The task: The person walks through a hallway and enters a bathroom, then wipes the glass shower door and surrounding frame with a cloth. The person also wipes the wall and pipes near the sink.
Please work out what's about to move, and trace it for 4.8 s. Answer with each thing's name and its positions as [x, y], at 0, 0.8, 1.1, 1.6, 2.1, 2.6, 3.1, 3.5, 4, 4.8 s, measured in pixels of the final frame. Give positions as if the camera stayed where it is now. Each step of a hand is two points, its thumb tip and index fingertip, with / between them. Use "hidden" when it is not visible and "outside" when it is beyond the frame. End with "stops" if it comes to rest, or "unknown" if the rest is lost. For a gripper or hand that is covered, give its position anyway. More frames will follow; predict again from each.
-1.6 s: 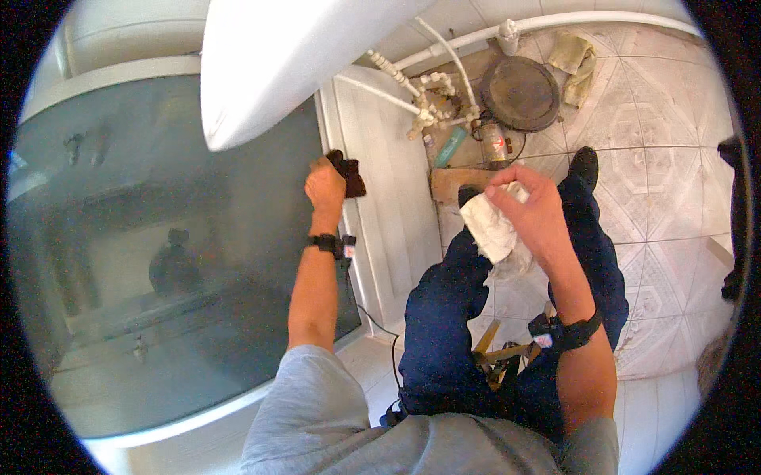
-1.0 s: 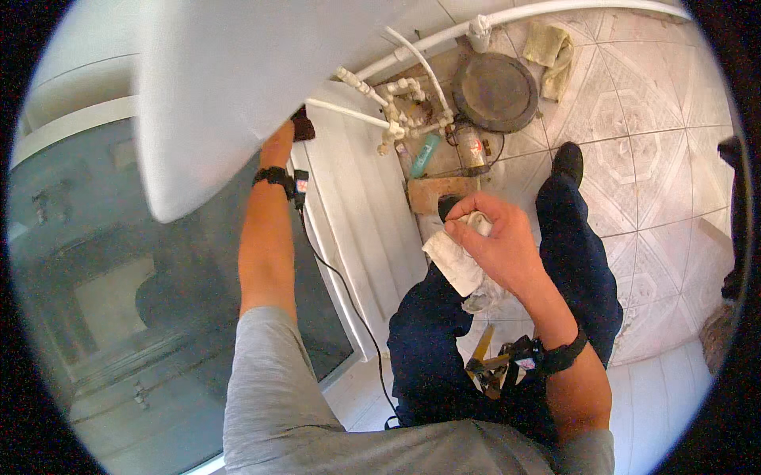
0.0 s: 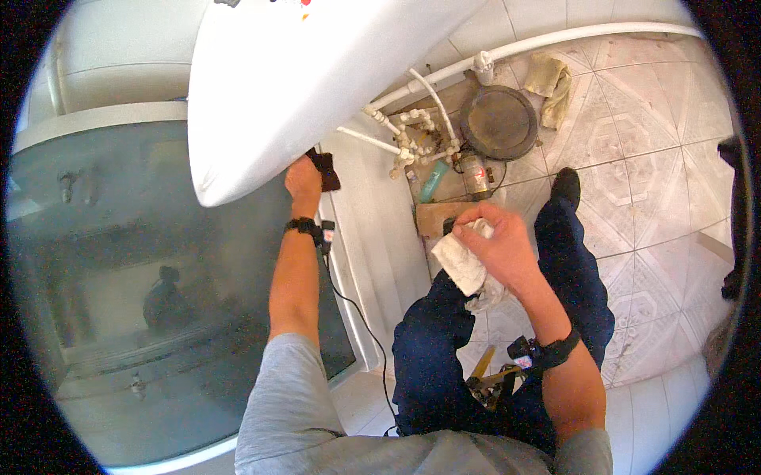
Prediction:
dark brown cloth: [325, 171] [335, 206] [349, 270] [341, 220] [334, 217] [327, 213] [341, 289] [292, 194] [331, 284] [328, 283]
left hand: [307, 166]/[304, 164] [323, 205]/[317, 200] [335, 265]/[330, 258] [322, 218]/[319, 217] [302, 123]/[298, 117] [328, 222]/[315, 204] [333, 293]/[330, 273] [289, 203]/[284, 186] [320, 298]/[322, 279] [318, 295]/[322, 281]
right hand: [459, 231]/[463, 227] [460, 224]/[465, 219] [457, 226]/[461, 221] [452, 232]/[457, 225] [455, 233]/[460, 228] [455, 224]/[461, 219] [457, 222]/[461, 218] [458, 219]/[462, 217] [459, 216]/[463, 210] [459, 213]/[462, 210]

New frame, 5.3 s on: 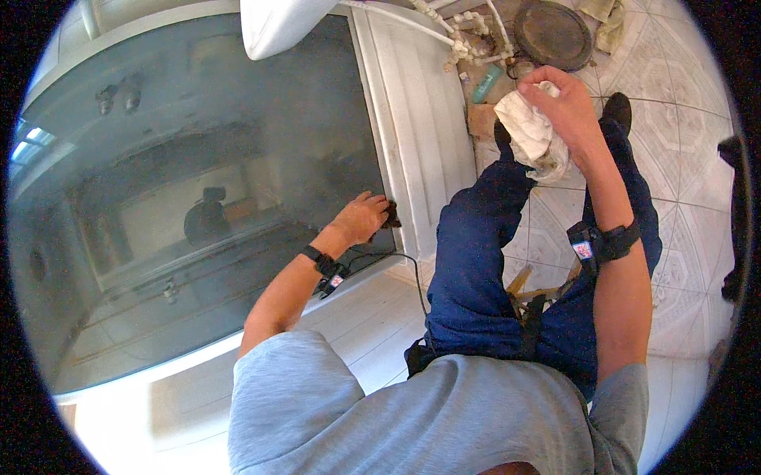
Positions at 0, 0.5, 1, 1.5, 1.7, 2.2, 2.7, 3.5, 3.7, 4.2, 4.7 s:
dark brown cloth: [391, 215] [387, 231] [336, 96] [297, 75] [161, 79] [292, 90] [232, 37] [202, 14] hidden hidden hidden
left hand: [378, 222]/[384, 214] [374, 233]/[384, 225] [329, 111]/[327, 94] [288, 89]/[281, 73] [176, 90]/[159, 80] [285, 105]/[275, 85] [238, 53]/[226, 41] [204, 24]/[190, 15] [268, 22]/[255, 7] [291, 25]/[270, 11] [347, 31]/[340, 23]
right hand: [520, 88]/[523, 89] [521, 87]/[524, 88] [523, 92]/[526, 91] [520, 97]/[525, 96] [522, 97]/[527, 95] [522, 94]/[527, 94] [525, 98]/[530, 96] [526, 108]/[531, 105] [528, 107]/[533, 103] [525, 106]/[529, 102] [525, 111]/[529, 111]

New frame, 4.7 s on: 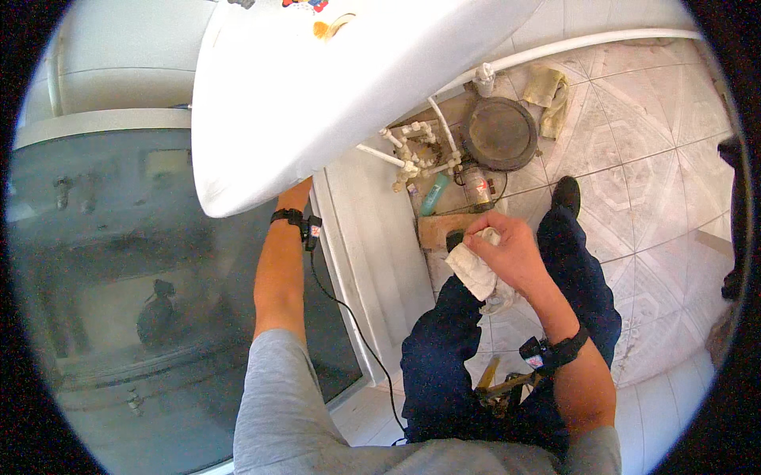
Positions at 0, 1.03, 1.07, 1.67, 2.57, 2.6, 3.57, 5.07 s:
dark brown cloth: hidden [346, 247] [347, 245] [343, 222] [353, 238] [350, 233] [366, 283] [350, 253]
off-white rag: [478, 270] [477, 270] [476, 269] [482, 265] [485, 267] [485, 267] [486, 269] [493, 275]
left hand: [300, 150]/[294, 141] [343, 259]/[340, 240] [342, 258]/[340, 240] [338, 235]/[336, 218] [346, 249]/[345, 232] [345, 247]/[344, 232] [360, 294]/[361, 279] [343, 266]/[341, 252]

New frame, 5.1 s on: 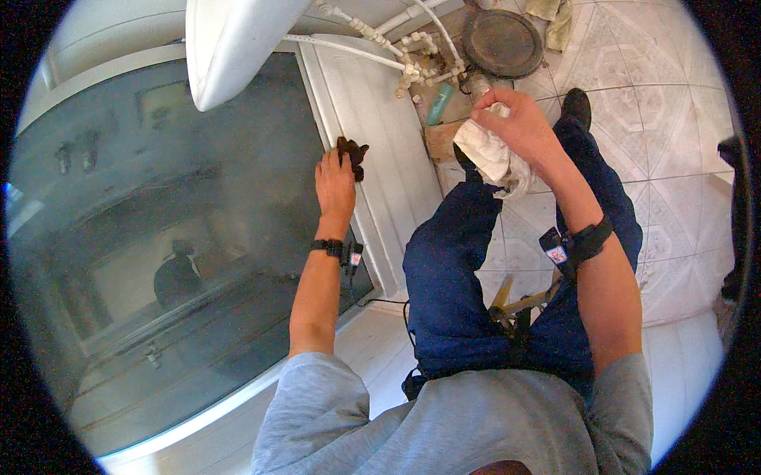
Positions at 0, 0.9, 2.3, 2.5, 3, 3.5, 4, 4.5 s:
dark brown cloth: [353, 154] [371, 195] [360, 141] [351, 125] [375, 166] [358, 132] [382, 184] [345, 82]
off-white rag: [490, 156] [538, 162] [535, 128] [532, 125] [519, 134] [523, 124] [524, 128] [527, 130]
left hand: [346, 168]/[344, 154] [373, 204]/[370, 190] [352, 149]/[353, 139] [346, 133]/[345, 121] [365, 181]/[366, 161] [351, 145]/[350, 129] [371, 195]/[375, 179] [338, 90]/[339, 78]
right hand: [474, 115]/[479, 113] [526, 110]/[525, 113] [542, 81]/[535, 83] [537, 78]/[532, 82] [517, 86]/[515, 89] [523, 77]/[522, 81] [525, 79]/[524, 84] [526, 86]/[526, 91]

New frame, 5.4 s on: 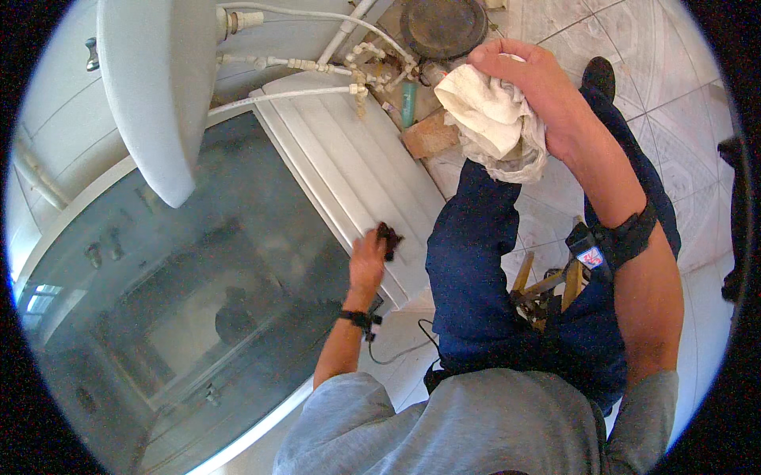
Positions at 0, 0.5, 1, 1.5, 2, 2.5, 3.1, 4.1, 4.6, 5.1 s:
dark brown cloth: [388, 240] [391, 247] [376, 236] [397, 285] [397, 277] [372, 243] [354, 219] [393, 241] [363, 172] [391, 208]
off-white rag: [493, 121] [499, 105] [498, 108] [494, 99] [505, 93] [510, 105] [519, 102] [520, 114] [525, 128] [492, 135]
left hand: [379, 252]/[382, 237] [383, 258]/[389, 242] [370, 249]/[371, 234] [389, 297]/[389, 283] [394, 290]/[393, 280] [364, 248]/[362, 241] [351, 227]/[349, 220] [387, 257]/[389, 247] [357, 185]/[355, 171] [392, 217]/[391, 210]
right hand: [474, 57]/[471, 66] [485, 41]/[481, 44] [483, 39]/[475, 45] [479, 26]/[471, 33] [493, 20]/[483, 27] [500, 27]/[492, 33] [506, 34]/[504, 40] [509, 49]/[506, 51] [513, 62]/[506, 66] [474, 75]/[472, 78]

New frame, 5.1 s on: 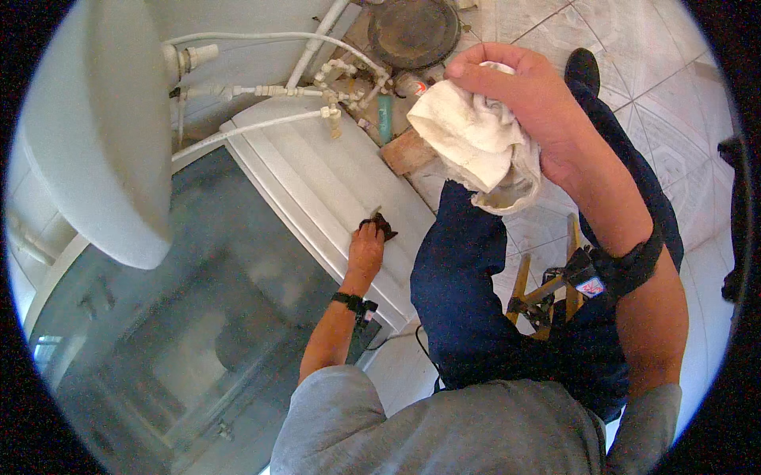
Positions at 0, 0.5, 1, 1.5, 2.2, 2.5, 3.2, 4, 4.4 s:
dark brown cloth: [380, 226] [324, 167] [279, 129] [376, 204] [334, 166] [373, 209] [353, 181] [314, 139] [303, 119]
off-white rag: [478, 140] [488, 147] [493, 161] [505, 149] [499, 147] [498, 149] [500, 147] [515, 166] [510, 179]
left hand: [383, 235]/[381, 227] [319, 178]/[319, 168] [277, 140]/[275, 126] [374, 214]/[371, 212] [328, 170]/[328, 165] [372, 207]/[367, 205] [347, 187]/[345, 183] [311, 147]/[305, 137] [302, 129]/[299, 121]
right hand: [450, 74]/[449, 77] [457, 89]/[465, 96] [466, 106]/[476, 113] [478, 85]/[484, 93] [472, 86]/[478, 95] [468, 83]/[475, 93] [471, 87]/[478, 95] [488, 120]/[495, 125] [486, 146]/[493, 150]

